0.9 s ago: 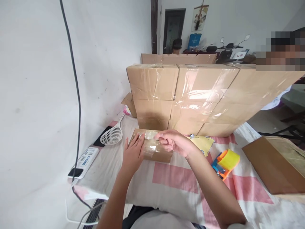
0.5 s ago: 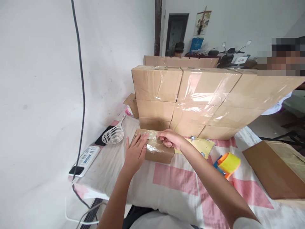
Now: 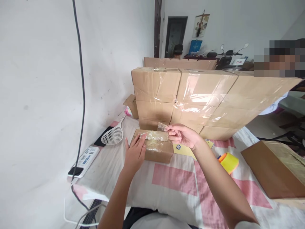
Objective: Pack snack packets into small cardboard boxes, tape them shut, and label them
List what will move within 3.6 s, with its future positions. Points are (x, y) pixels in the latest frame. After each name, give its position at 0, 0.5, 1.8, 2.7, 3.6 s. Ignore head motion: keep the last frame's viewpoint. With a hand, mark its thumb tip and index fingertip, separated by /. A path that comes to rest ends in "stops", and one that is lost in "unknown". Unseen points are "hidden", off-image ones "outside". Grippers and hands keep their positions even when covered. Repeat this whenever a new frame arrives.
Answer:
small taped cardboard box: (153, 146) (153, 146) (152, 148) (153, 152) outside
left hand: (143, 145)/(146, 135) (142, 145)/(146, 135) (142, 145)/(146, 136) (141, 149)/(145, 141) (156, 170)/(155, 161)
right hand: (168, 128)/(167, 131) (163, 134)/(165, 137) (155, 168)/(156, 149) (160, 177)/(160, 158) outside

